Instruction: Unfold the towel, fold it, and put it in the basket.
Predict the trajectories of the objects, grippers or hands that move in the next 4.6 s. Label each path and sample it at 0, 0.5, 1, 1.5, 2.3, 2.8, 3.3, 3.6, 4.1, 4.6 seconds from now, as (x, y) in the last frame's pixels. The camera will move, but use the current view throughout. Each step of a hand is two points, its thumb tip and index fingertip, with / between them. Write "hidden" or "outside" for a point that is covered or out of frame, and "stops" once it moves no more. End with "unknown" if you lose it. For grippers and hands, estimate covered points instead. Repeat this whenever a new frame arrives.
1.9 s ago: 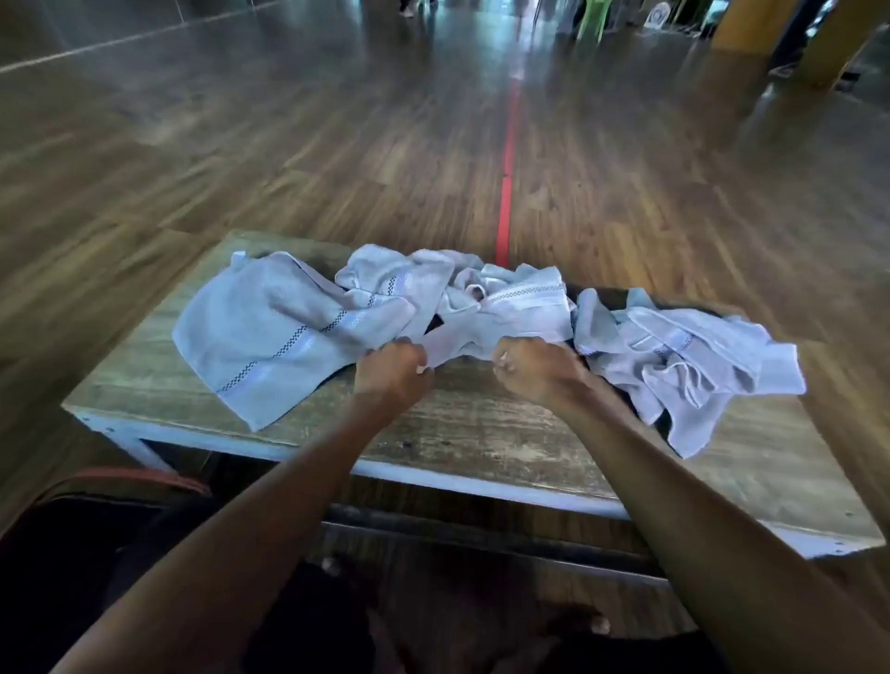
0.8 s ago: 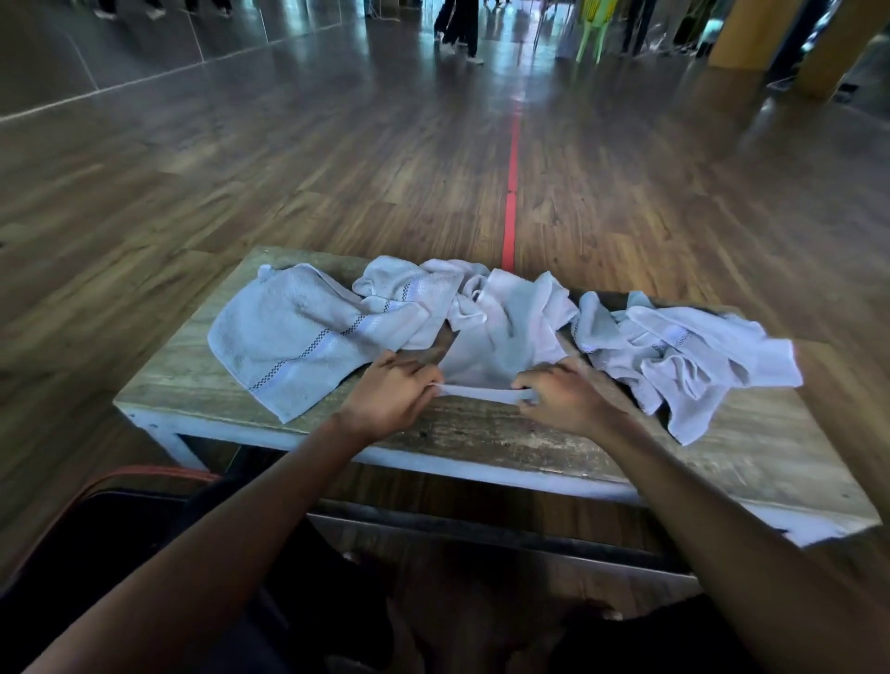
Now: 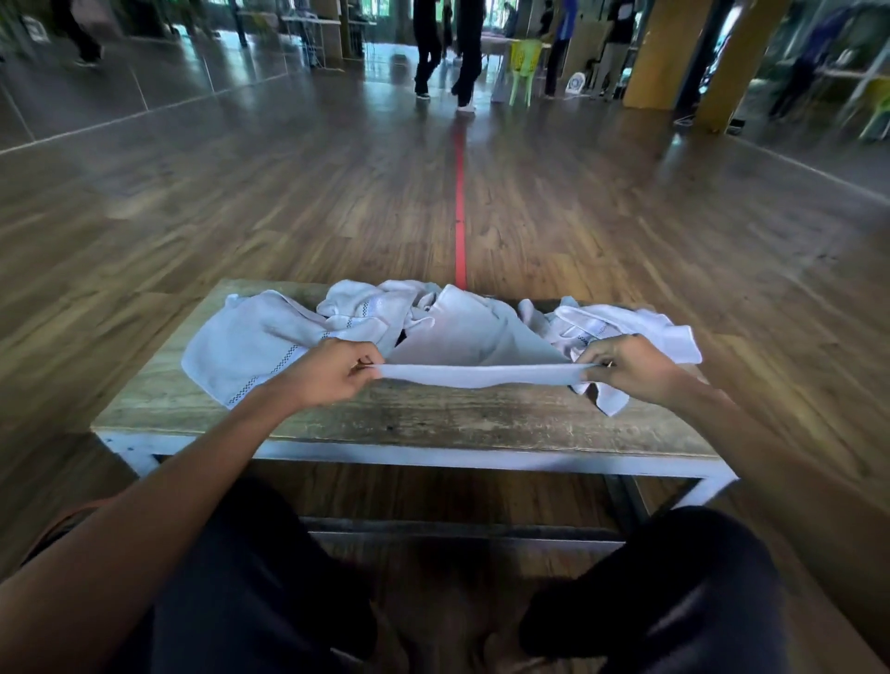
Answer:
white towel with checkered stripe: (476, 341) (489, 310) (523, 158) (535, 107) (482, 119) (489, 123) (488, 309) (459, 431) (453, 418) (451, 415)
left hand: (375, 373)/(377, 375) (355, 269)/(365, 266) outside outside outside outside (280, 168)/(309, 185) (335, 368)/(335, 362) (361, 364)/(368, 367) (381, 322)/(387, 325)
right hand: (585, 379)/(583, 383) (640, 280)/(636, 268) outside outside outside outside (733, 175)/(686, 182) (594, 370)/(605, 365) (543, 380)/(542, 380) (545, 369)/(542, 361)

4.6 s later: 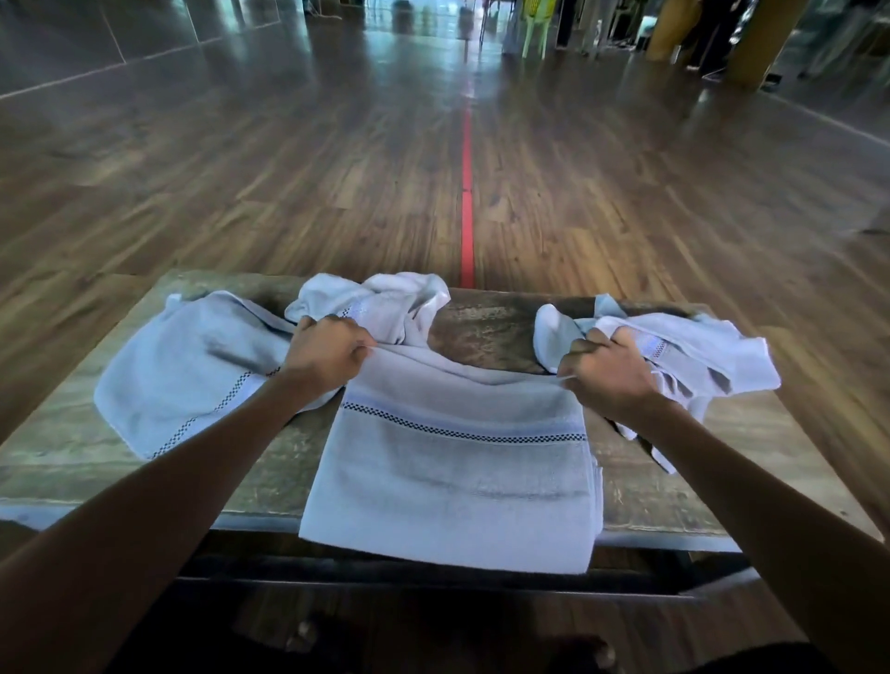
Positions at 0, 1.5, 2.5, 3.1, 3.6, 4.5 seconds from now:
white towel with checkered stripe: (456, 466) (466, 466) (483, 449) (538, 362) (507, 374) (481, 533)
left hand: (364, 339)/(373, 341) (331, 347)/(329, 359) (271, 272)/(274, 278) (177, 197)/(244, 199) (315, 205)/(317, 202) (299, 583)/(298, 592)
right hand: (582, 403)/(580, 394) (608, 357)/(601, 363) (713, 347)/(745, 346) outside/(858, 222) (728, 226)/(726, 220) (674, 609)/(674, 609)

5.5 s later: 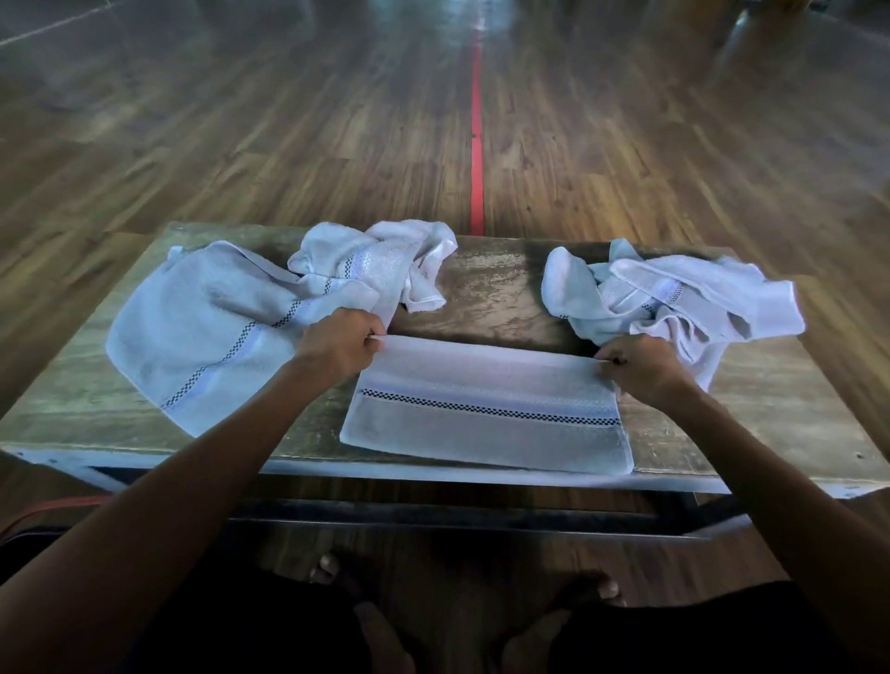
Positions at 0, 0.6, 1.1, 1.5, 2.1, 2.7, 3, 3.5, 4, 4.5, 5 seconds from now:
white towel with checkered stripe: (487, 404) (490, 428) (493, 447) (498, 274) (477, 400) (477, 419) (479, 422) (479, 432) (473, 418) stops
left hand: (376, 335)/(382, 335) (371, 374)/(369, 368) (343, 389)/(340, 380) (347, 262)/(352, 252) (340, 436)/(340, 430) (345, 455)/(349, 446) (342, 445)/(345, 443) (354, 469)/(345, 455) (445, 470)/(453, 442) (390, 463)/(390, 457) (456, 397)/(435, 347)
right hand: (604, 361)/(596, 359) (603, 385)/(609, 385) (647, 403)/(657, 391) (656, 277)/(650, 268) (617, 453)/(610, 438) (623, 460)/(608, 444) (626, 451)/(614, 442) (628, 472)/(622, 459) (495, 467)/(487, 423) (580, 463)/(571, 441) (486, 394)/(512, 349)

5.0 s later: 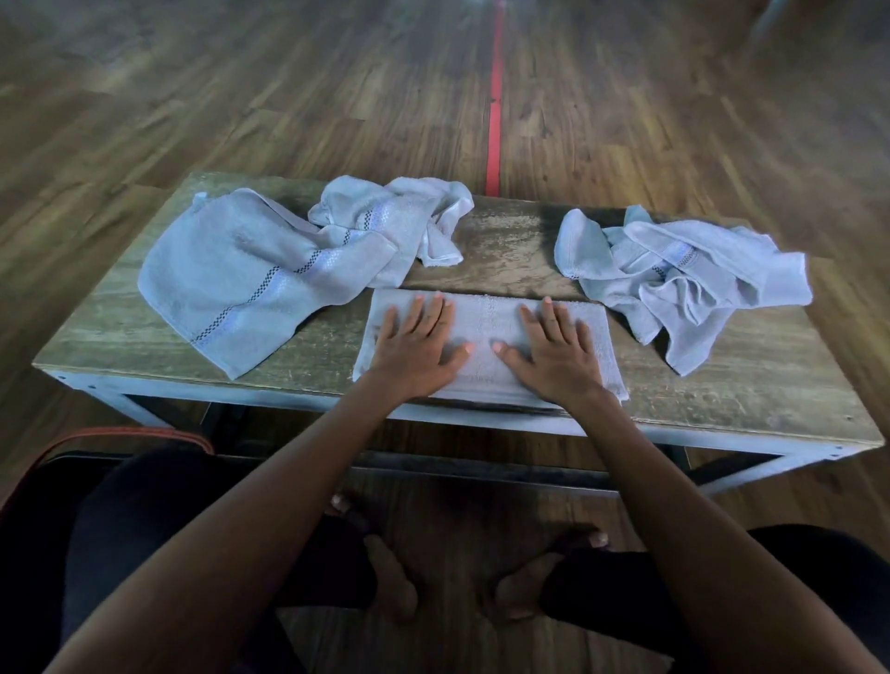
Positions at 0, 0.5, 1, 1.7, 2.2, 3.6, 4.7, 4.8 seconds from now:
white towel with checkered stripe: (487, 347) (487, 347) (487, 347) (487, 347) (487, 347) (487, 347) (426, 365) (419, 357)
left hand: (468, 346)/(450, 299) (430, 347)/(415, 315) (439, 381)/(437, 366) (455, 400)/(455, 389) (471, 403)/(479, 378) (439, 354)/(417, 314) (332, 357)/(316, 359) (323, 336)/(311, 334)
right hand: (497, 344)/(524, 305) (505, 347)/(524, 307) (541, 387)/(540, 364) (537, 407)/(529, 391) (521, 409)/(521, 375) (508, 354)/(535, 310) (364, 268)/(356, 273) (365, 248)/(358, 250)

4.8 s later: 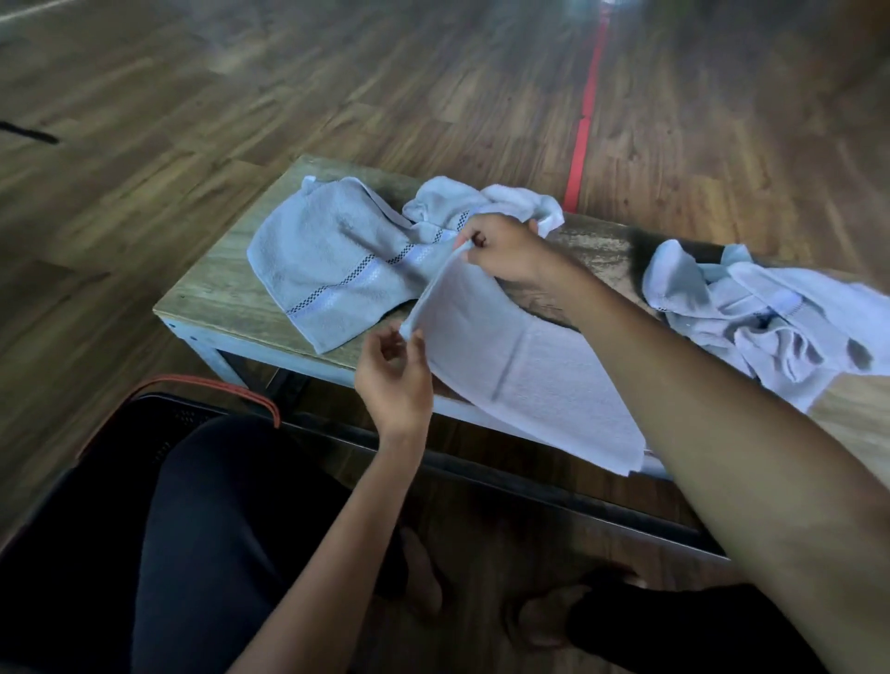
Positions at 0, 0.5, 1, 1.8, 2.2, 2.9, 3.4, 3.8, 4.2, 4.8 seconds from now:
white towel with checkered stripe: (517, 364) (588, 377) (587, 387) (582, 390) (557, 367) (565, 386) (565, 385) (566, 383) (557, 378) (562, 377)
left hand: (416, 328)/(405, 324) (592, 405)/(591, 386) (614, 462)/(625, 449) (618, 347)/(596, 344) (551, 307)/(524, 314) (518, 327)/(519, 323) (520, 319)/(519, 316) (520, 319)/(522, 313) (506, 313)/(501, 317) (537, 426)/(532, 407)
right hand: (462, 250)/(455, 251) (630, 315)/(621, 305) (632, 356)/(636, 351) (624, 343)/(629, 340) (612, 366)/(612, 343) (610, 351)/(615, 341) (610, 337)/(612, 330) (609, 336)/(610, 329) (564, 346)/(572, 315) (530, 360)/(551, 318)

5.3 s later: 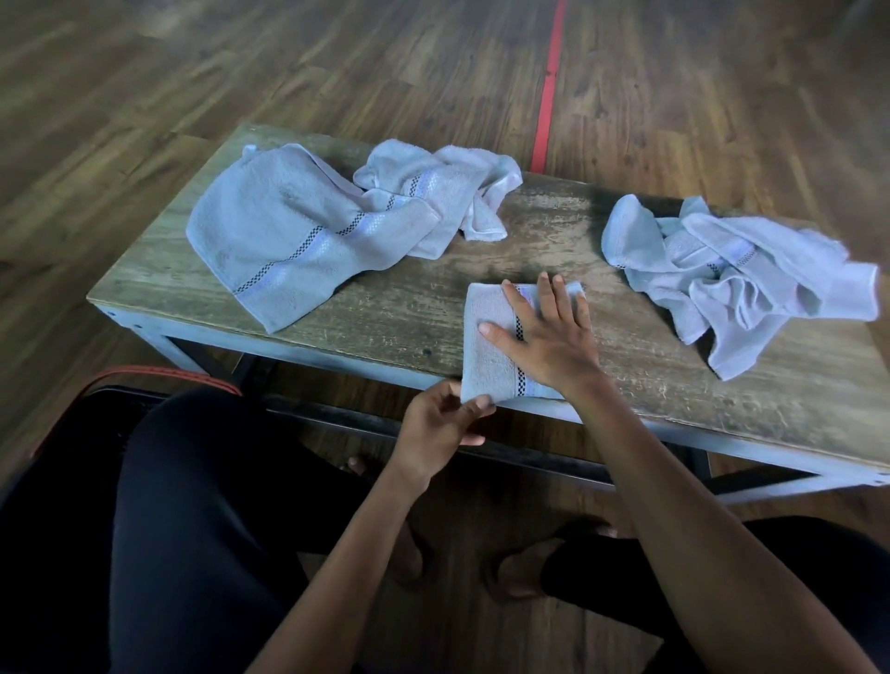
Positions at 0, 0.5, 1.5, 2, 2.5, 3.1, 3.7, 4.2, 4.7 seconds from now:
left hand: (486, 399)/(481, 399) (463, 335)/(447, 326) (570, 346)/(552, 291) (571, 345)/(553, 291) (568, 349)/(548, 291) (513, 318)/(500, 280) (480, 313)/(461, 284) (483, 310)/(466, 288) (481, 326)/(463, 294)
right hand: (484, 326)/(508, 281) (527, 303)/(548, 272) (576, 378)/(585, 388) (554, 377)/(562, 389) (563, 390)/(584, 403) (579, 320)/(594, 302) (575, 328)/(594, 334) (570, 328)/(589, 320) (559, 340)/(560, 350)

